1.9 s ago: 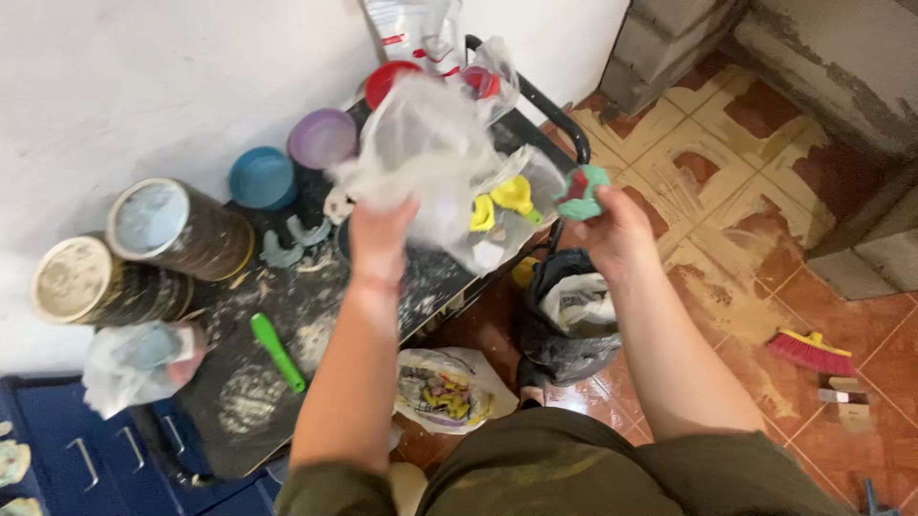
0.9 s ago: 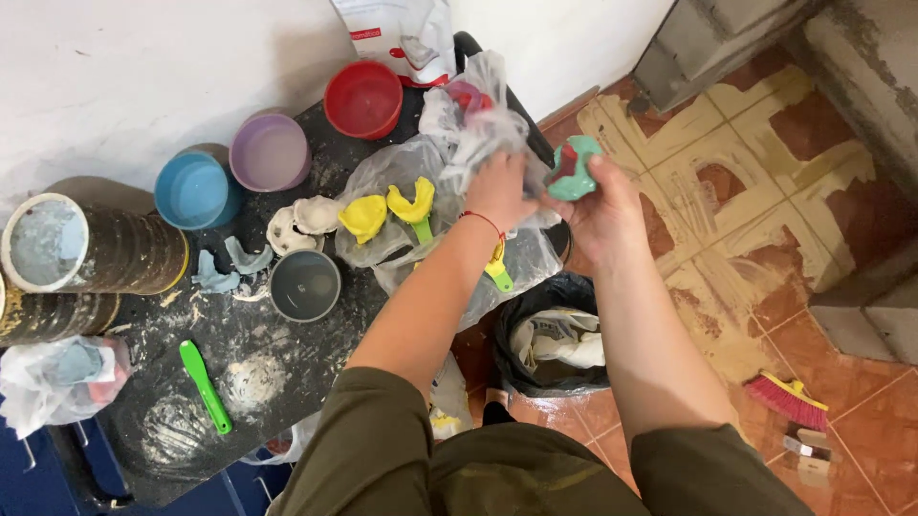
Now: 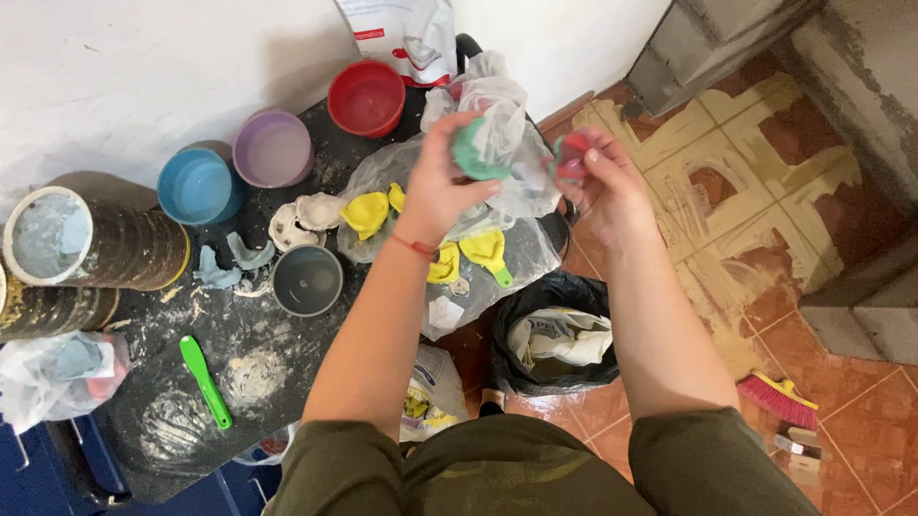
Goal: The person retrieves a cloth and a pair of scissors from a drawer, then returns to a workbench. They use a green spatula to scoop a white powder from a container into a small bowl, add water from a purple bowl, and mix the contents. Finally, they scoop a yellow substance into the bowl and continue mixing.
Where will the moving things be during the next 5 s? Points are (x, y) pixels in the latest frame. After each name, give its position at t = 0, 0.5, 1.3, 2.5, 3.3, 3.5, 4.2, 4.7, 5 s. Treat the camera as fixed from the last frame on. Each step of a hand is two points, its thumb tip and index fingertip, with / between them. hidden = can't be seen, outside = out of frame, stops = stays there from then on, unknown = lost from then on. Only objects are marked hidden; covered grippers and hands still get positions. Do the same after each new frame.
clear plastic bag: (509, 143) (471, 148) (448, 155) (366, 297) hidden hidden hidden hidden hidden
green dental impression: (476, 152) (418, 254) (358, 357) (299, 339) stops
red wax dental plate: (571, 158) (490, 166) hidden (361, 294) hidden hidden hidden hidden hidden
left hand: (503, 187)/(470, 117) (443, 285)/(398, 218) (377, 388)/(327, 333) outside outside outside outside outside outside
right hand: (582, 153)/(578, 130) (497, 182)/(502, 154) (496, 178)/(475, 153) (310, 472)/(304, 465) (403, 466)/(381, 438) (388, 490)/(357, 468) outside outside outside

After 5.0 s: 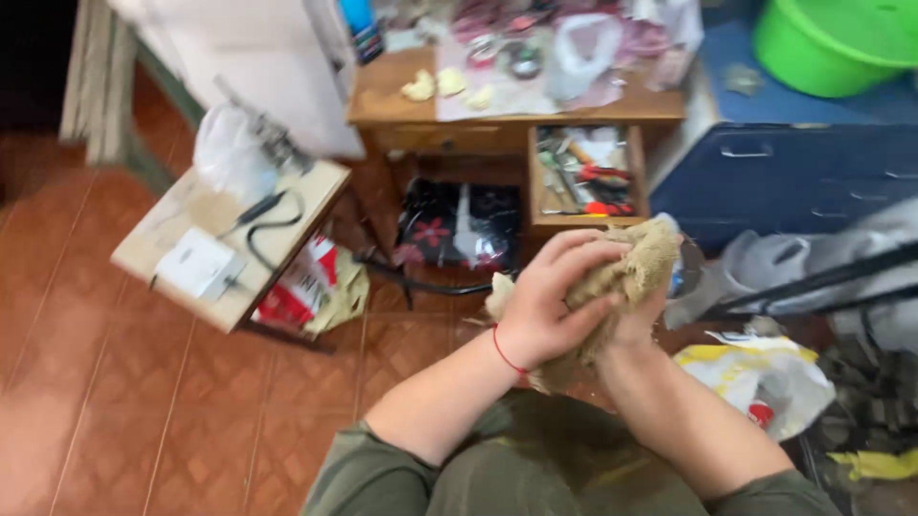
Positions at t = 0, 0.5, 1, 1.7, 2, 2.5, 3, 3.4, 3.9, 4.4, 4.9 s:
beige cloth: (610, 287) (659, 329) (726, 353) (666, 353) (603, 336) (490, 364) (428, 288) (402, 272) (439, 278) (415, 283) (427, 273)
wooden tool drawer: (587, 173) (587, 173) (587, 173) (587, 173) (587, 173) (587, 173) (587, 173) (587, 173) (587, 173) (587, 173) (590, 131)
left hand: (621, 306)/(624, 249) (706, 236)/(725, 243) (783, 346)/(764, 332) (700, 331)/(694, 309) (655, 335)/(643, 313) (474, 339)/(475, 352) (406, 233)/(365, 239) (464, 284)/(457, 283) (466, 226)/(454, 221) (419, 267)/(407, 273) (442, 261)/(433, 253)
right hand: (627, 236)/(599, 228) (749, 372)/(705, 281) (794, 383)/(752, 357) (748, 335)/(698, 351) (675, 320)/(631, 315) (501, 371)/(489, 364) (518, 243)/(522, 218) (664, 342)/(668, 333) (703, 289)/(706, 282) (616, 221)/(623, 230) (613, 159)/(608, 158)

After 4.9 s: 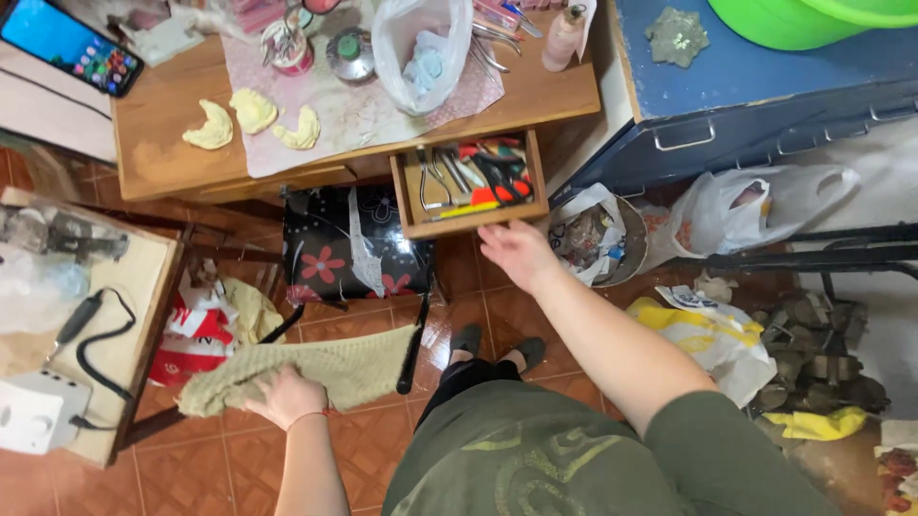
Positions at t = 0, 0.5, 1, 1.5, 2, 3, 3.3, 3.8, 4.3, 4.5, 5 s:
beige cloth: (308, 373) (331, 372) hidden hidden hidden hidden hidden hidden hidden hidden hidden
wooden tool drawer: (468, 172) (468, 148) hidden hidden hidden hidden hidden hidden hidden hidden hidden
left hand: (305, 394)/(297, 372) (311, 329)/(310, 344) (403, 262)/(396, 260) (648, 332)/(644, 322) outside/(911, 456) outside outside outside outside outside outside
right hand: (494, 234)/(495, 210) (495, 204)/(509, 171) (742, 459)/(760, 435) outside outside outside outside outside outside outside outside

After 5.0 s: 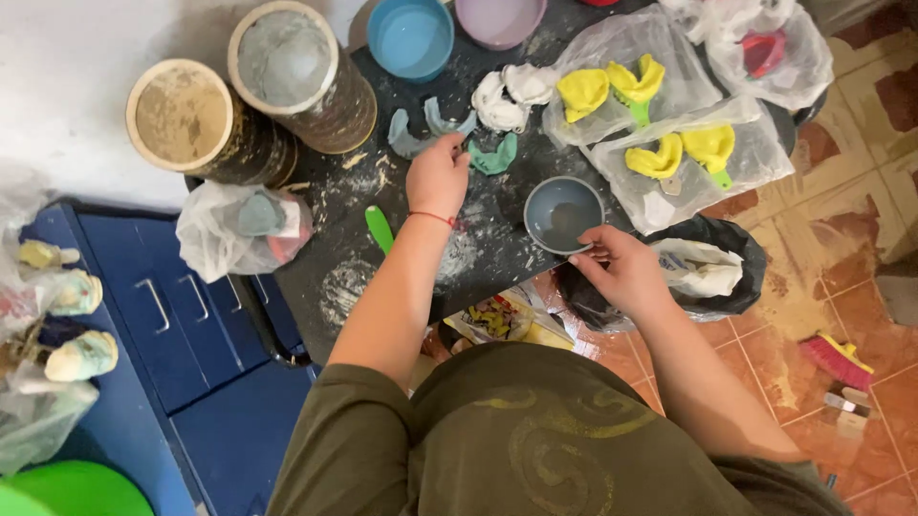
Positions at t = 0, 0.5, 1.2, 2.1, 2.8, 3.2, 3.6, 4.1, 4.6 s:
small grey bowl: (564, 215) (550, 215) (550, 215) (550, 215) (549, 218) (497, 257) (493, 281) stops
green spatula: (382, 232) (392, 255) (488, 287) (612, 316) (593, 173) (537, 203) (523, 252) (424, 262) (460, 254)
tall canister of pale blue powder: (303, 76) (303, 76) (303, 76) (291, 76) (375, 267) (404, 274) (413, 277) (418, 272) (419, 268)
left hand: (466, 157)/(461, 141) (413, 264)/(388, 277) (395, 264)/(398, 273) (340, 131)/(291, 134) (399, 346)/(353, 337) (409, 359)/(363, 344) (424, 367)/(372, 338) (438, 356)/(394, 332) (433, 354)/(392, 333)
right hand: (578, 257)/(586, 240) (568, 265)/(560, 242) (513, 329)/(505, 312) (638, 357)/(634, 335) (577, 220)/(582, 220) (525, 255)/(540, 256) (552, 277)/(552, 257) (423, 276)/(412, 265) (468, 235)/(463, 237)

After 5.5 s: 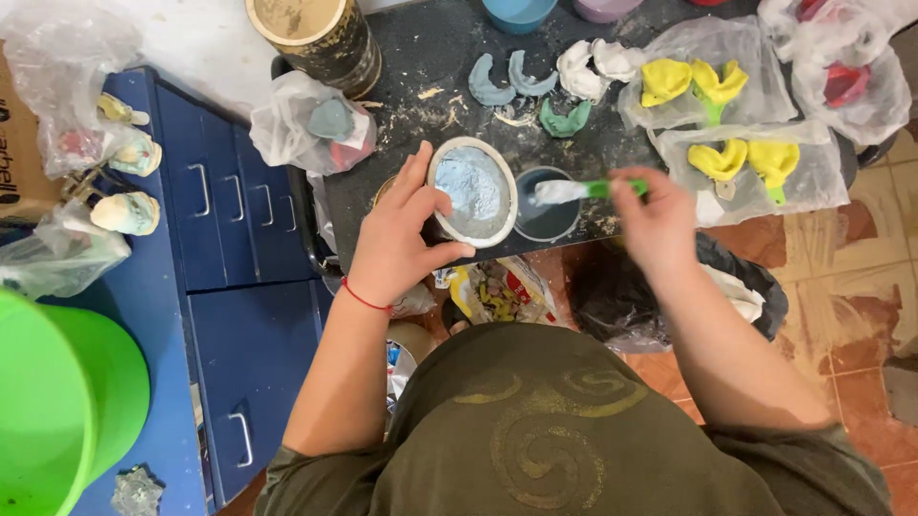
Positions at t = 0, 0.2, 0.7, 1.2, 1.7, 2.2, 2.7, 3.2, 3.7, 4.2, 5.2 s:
green spatula: (588, 189) (564, 205) (501, 202) (517, 203) (568, 176) (569, 210) (497, 209) (508, 203) (591, 172) (576, 203) (501, 220)
left hand: (473, 250)/(442, 214) (474, 252)/(445, 218) (481, 264)/(454, 226) (482, 262)/(454, 227) (484, 260)/(456, 224) (472, 254)/(442, 222) (480, 263)/(450, 228) (475, 261)/(443, 230) (474, 256)/(442, 224) (471, 253)/(442, 224) (481, 268)/(453, 236)
right hand: (616, 187)/(611, 178) (585, 236)/(573, 223) (498, 195)/(498, 191) (534, 181)/(530, 185) (609, 150)/(599, 151) (584, 231)/(576, 217) (496, 203)/(495, 202) (526, 181)/(522, 185) (637, 149)/(625, 149) (590, 209)/(584, 197) (504, 210)/(499, 208)

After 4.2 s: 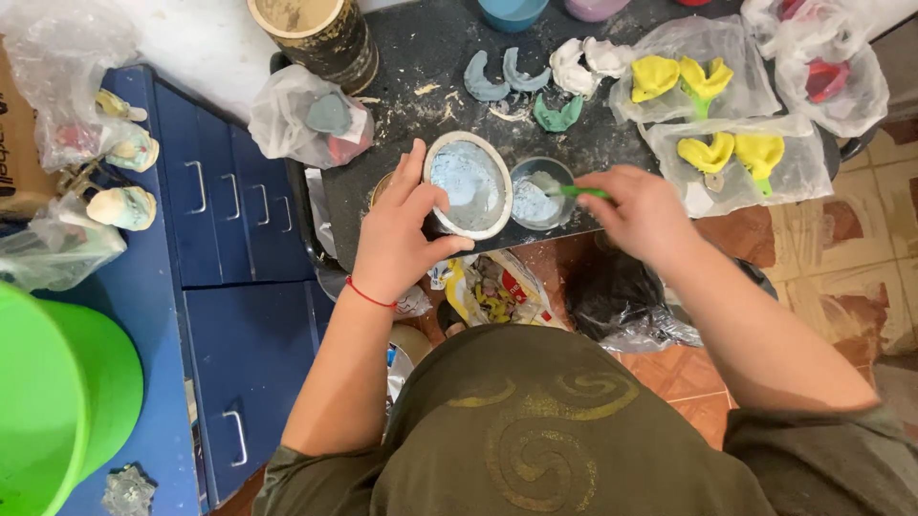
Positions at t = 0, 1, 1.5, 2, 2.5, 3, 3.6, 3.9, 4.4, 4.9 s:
green spatula: (571, 191) (498, 207) (513, 194) (595, 166) (570, 189) (517, 173) (506, 203) (538, 178) (567, 192) (582, 184)
tall canister of pale blue powder: (452, 188) (452, 199) (454, 198) (444, 190) (446, 191) (451, 196) (450, 198) (452, 192) (442, 187) (401, 189)
left hand: (469, 239)/(442, 209) (479, 254)/(452, 221) (480, 255)/(454, 222) (464, 242)/(433, 211) (464, 242)/(435, 214) (475, 253)/(446, 220) (477, 254)/(449, 223) (483, 246)/(453, 218) (464, 236)/(431, 209) (407, 226)/(372, 204)
right hand: (584, 196)/(579, 185) (501, 198)/(496, 196) (533, 178)/(527, 177) (626, 153)/(620, 147) (583, 190)/(575, 181) (536, 172)/(523, 159) (521, 186)/(515, 185) (578, 158)/(569, 158) (573, 201)/(570, 186) (594, 188)/(593, 178)

